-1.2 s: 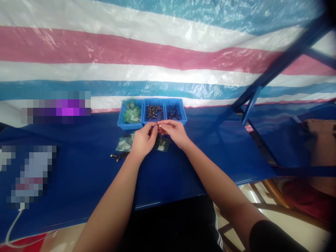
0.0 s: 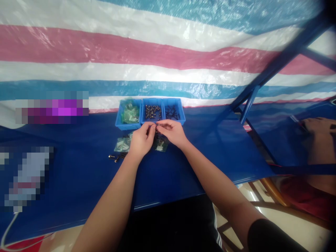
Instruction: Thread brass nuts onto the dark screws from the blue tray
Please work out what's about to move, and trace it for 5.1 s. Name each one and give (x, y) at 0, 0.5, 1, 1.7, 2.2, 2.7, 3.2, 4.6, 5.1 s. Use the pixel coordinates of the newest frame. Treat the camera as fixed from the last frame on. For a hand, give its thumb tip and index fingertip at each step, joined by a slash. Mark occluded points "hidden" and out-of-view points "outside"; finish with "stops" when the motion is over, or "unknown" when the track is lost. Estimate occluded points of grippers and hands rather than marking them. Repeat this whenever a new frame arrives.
dark screw with brass end: hidden hidden hidden hidden hidden hidden hidden (160, 133) (157, 125)
right hand: (156, 128)/(156, 124) (156, 127)/(156, 124) (156, 127)/(156, 124) (156, 128)/(155, 125) (156, 129)/(156, 124) (157, 128)/(157, 124) (156, 128)/(157, 125) (161, 135)/(160, 134) (158, 128)/(158, 126)

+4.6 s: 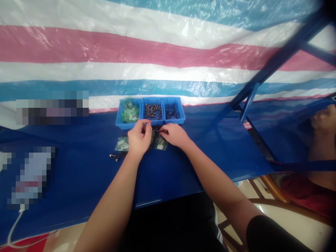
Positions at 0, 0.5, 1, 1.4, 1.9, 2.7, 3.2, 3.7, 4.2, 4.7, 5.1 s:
dark screw with brass end: (161, 132) (157, 124) stops
left hand: (149, 124)/(150, 123) (155, 128)/(156, 122) stops
right hand: (161, 133)/(160, 133) (158, 126)/(158, 125) (158, 127)/(157, 124) stops

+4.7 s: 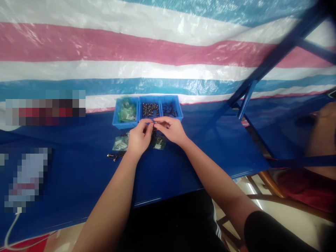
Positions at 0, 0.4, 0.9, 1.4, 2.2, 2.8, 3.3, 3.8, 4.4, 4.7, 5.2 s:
left hand: (152, 125)/(152, 123) (152, 125)/(152, 123) (152, 125)/(152, 122) (153, 125)/(152, 123) (152, 127)/(154, 123) (154, 126)/(153, 122) (151, 125)/(151, 123) (153, 126)/(152, 123) (155, 127)/(155, 126) (153, 126)/(154, 125) (141, 121)/(144, 120)

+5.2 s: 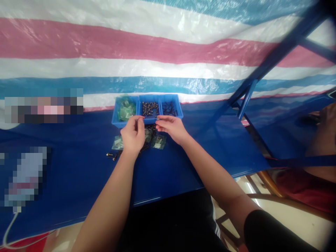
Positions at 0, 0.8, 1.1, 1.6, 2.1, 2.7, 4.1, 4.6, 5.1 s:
dark screw with brass end: hidden hidden hidden hidden (164, 126) (157, 123) (154, 121) stops
left hand: (141, 120)/(143, 119) (145, 121)/(147, 121) (146, 122)/(148, 121) (146, 122)/(148, 121) (146, 122)/(148, 122) (155, 128)/(155, 124) (153, 125)/(152, 121) stops
right hand: (156, 122)/(157, 118) (155, 132)/(153, 130) (155, 133)/(154, 131) (156, 132)/(157, 132) (164, 128)/(163, 127) (156, 120)/(157, 121) (155, 124)/(155, 120) stops

